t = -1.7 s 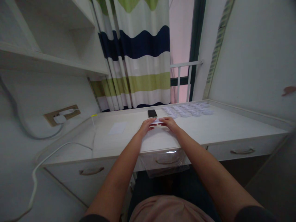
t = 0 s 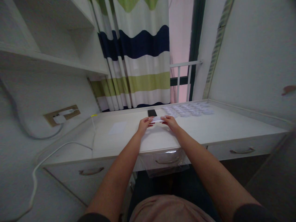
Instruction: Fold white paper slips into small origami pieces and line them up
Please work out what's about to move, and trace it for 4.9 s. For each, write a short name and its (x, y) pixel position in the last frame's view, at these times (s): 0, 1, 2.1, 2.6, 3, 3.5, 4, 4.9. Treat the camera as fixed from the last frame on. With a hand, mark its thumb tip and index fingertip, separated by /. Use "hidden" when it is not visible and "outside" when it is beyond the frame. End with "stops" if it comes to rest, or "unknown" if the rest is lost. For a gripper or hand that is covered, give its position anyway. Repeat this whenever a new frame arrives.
left hand: (154, 119)/(154, 119) (154, 119)/(154, 120) (157, 123)/(156, 122) (157, 123)/(155, 123) (153, 119)/(154, 116) (151, 120)/(152, 120) (147, 121)/(149, 120) (152, 121)/(151, 117)
right hand: (160, 118)/(161, 120) (160, 118)/(161, 118) (157, 123)/(157, 121) (157, 124)/(158, 122) (160, 120)/(159, 118) stops

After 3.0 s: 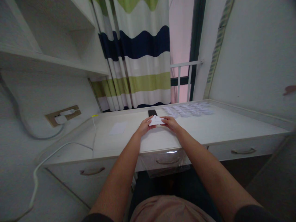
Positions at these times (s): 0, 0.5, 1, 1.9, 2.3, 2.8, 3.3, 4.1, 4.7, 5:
white folded paper slip: (156, 121) (157, 120) (155, 121) (156, 119) (156, 121) (157, 122) (156, 121) (157, 124) (157, 127) (158, 127)
left hand: (153, 119)/(154, 117) (152, 120)/(152, 120) (148, 121)/(150, 120) (152, 121)/(152, 118) (152, 121)/(152, 119) (154, 123)/(153, 120) (153, 122)/(152, 121) (155, 123)/(155, 122) (157, 125)/(156, 125) (158, 125)/(157, 126)

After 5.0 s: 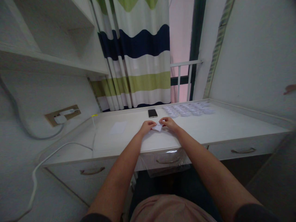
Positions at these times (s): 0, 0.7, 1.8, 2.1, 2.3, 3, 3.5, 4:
right hand: (159, 123)/(159, 123) (159, 124)/(159, 124) (163, 115)/(162, 118) (160, 117)/(160, 120) (159, 119)/(161, 116) (157, 123)/(158, 121) stops

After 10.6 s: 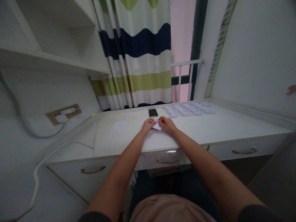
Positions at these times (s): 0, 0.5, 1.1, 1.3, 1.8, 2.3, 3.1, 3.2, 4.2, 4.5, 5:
white folded paper slip: (157, 125) (156, 127) (156, 128) (158, 125) (157, 120) (157, 118) (156, 122) stops

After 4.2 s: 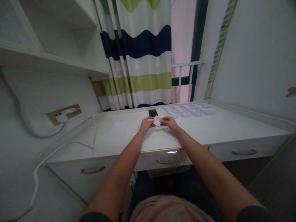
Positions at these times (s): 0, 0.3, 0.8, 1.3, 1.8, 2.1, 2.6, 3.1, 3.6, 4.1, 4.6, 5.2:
left hand: (156, 120)/(154, 119) (157, 121)/(156, 121) (158, 122)/(157, 124) (160, 126)/(158, 124) (158, 124)/(158, 121) (156, 123)/(156, 119) (155, 123)/(156, 120) (155, 122)/(155, 120) (157, 122)/(156, 121) (157, 122)/(157, 122) (157, 121)/(156, 122) (160, 126)/(158, 125)

